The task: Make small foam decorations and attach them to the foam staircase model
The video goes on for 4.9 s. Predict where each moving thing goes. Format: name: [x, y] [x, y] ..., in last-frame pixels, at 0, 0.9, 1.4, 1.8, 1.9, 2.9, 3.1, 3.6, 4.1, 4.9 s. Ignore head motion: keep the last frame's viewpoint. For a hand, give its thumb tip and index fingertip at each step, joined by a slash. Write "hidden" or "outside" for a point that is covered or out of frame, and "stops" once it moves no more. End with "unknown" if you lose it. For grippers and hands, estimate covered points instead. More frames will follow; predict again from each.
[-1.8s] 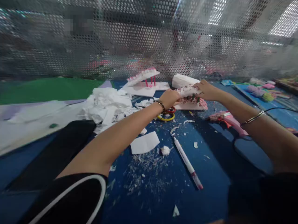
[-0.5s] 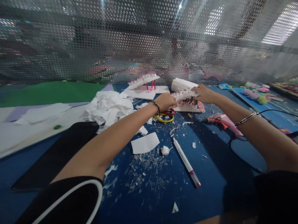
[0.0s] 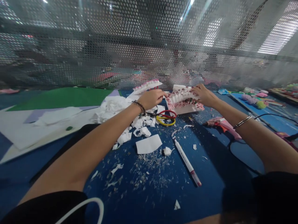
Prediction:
small white foam sheet piece: [149, 144] [149, 144] [149, 144] [149, 144] [149, 144] [151, 144] [151, 141] [160, 149] [161, 158] [158, 160]
left hand: [162, 97]/[166, 97] [162, 113]/[163, 115] [154, 110]/[150, 110] [149, 119]/[145, 122] [147, 124]/[143, 125] [146, 146]/[150, 137] [147, 142]/[149, 133] [150, 156]/[154, 156] [154, 170]/[154, 172] [155, 163]/[152, 165]
right hand: [193, 100]/[190, 91] [198, 101]/[196, 93] [196, 101]/[194, 93] unknown

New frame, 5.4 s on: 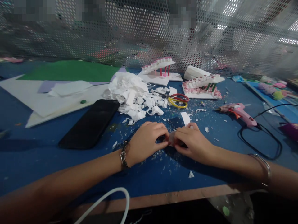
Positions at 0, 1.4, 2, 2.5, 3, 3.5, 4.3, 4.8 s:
small white foam sheet piece: [171, 138] [177, 132] [174, 132] [174, 129] [174, 129] [174, 128] stops
left hand: [168, 141]/[167, 141] [168, 140]/[168, 142] [174, 155]/[170, 158] [172, 149]/[167, 154] [170, 148]/[165, 153] [171, 154]/[170, 152] [171, 148]/[168, 151] [169, 148]/[171, 151]
right hand: [176, 143]/[176, 145] [178, 141]/[178, 143] [177, 160]/[180, 156] [177, 152]/[179, 154] [177, 152]/[180, 154] [179, 154]/[177, 155] [177, 150]/[178, 151] [180, 150]/[178, 153]

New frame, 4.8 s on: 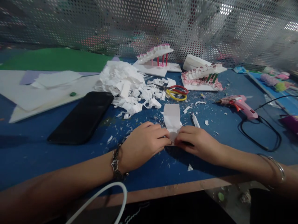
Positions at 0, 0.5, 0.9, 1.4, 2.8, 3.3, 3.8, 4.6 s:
small white foam sheet piece: [172, 120] [172, 120] [177, 117] [183, 117] [184, 93] [183, 107] [164, 116] [164, 121]
left hand: [167, 142]/[169, 145] [175, 151]/[168, 145] [176, 134]/[174, 136] [181, 112]/[177, 111] [182, 89]/[178, 93] [182, 90]/[177, 98] [169, 139]/[166, 141] [167, 145]/[163, 149]
right hand: [179, 143]/[177, 147] [179, 144]/[180, 146] [180, 135]/[177, 128] [183, 109]/[178, 101] [191, 93]/[190, 76] [184, 93]/[188, 94] [178, 139]/[176, 141] [173, 145]/[174, 146]

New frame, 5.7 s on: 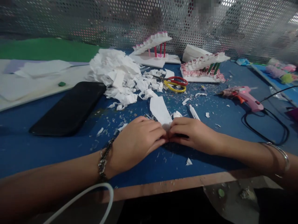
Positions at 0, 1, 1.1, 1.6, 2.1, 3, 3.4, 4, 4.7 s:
small white foam sheet piece: [161, 112] [161, 112] [161, 112] [161, 109] [191, 109] [188, 113] [189, 110] [191, 113] [195, 119]
left hand: [166, 138]/[162, 139] [167, 138]/[164, 137] [167, 137]/[163, 136] [169, 133]/[164, 131] [189, 100]/[188, 98] [190, 102]/[189, 106] [190, 106]/[189, 104] [191, 103]/[191, 102] [202, 110]/[189, 108]
right hand: [170, 140]/[170, 141] [173, 135]/[174, 138] [172, 135]/[174, 137] [173, 130]/[174, 131] [194, 102]/[193, 94] [192, 108]/[188, 105] [190, 103]/[193, 103] [193, 107]/[197, 102] [194, 109]/[196, 108]

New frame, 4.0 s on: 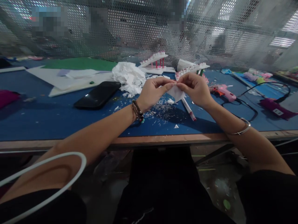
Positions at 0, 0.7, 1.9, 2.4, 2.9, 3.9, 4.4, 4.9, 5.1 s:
small white foam sheet piece: [176, 92] [177, 93] [175, 93] [178, 92] [181, 94] [180, 100] [179, 93] stops
left hand: [174, 84]/[176, 85] [178, 83]/[173, 86] [176, 81]/[174, 86] [178, 82]/[175, 87] [179, 88]/[179, 88] [176, 82]/[175, 86] [176, 84]/[175, 86] stops

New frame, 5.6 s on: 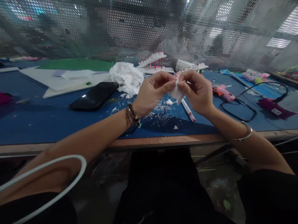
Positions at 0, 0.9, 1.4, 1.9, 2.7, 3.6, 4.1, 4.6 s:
small white foam sheet piece: [177, 92] [179, 99] [178, 93] [184, 98] [183, 96] [182, 100] [180, 101] [182, 96]
left hand: [178, 83]/[174, 83] [178, 83]/[175, 85] [177, 87]/[175, 89] [180, 94]/[177, 91] [177, 85]/[178, 72] [179, 88]/[177, 91] [176, 85]/[175, 88] [177, 87]/[176, 91]
right hand: [178, 82]/[178, 85] [176, 90]/[173, 83] [178, 89]/[175, 89] [177, 87]/[179, 89] [178, 83]/[180, 85] [177, 87]/[182, 87] [177, 90]/[173, 89] [179, 86]/[175, 87]

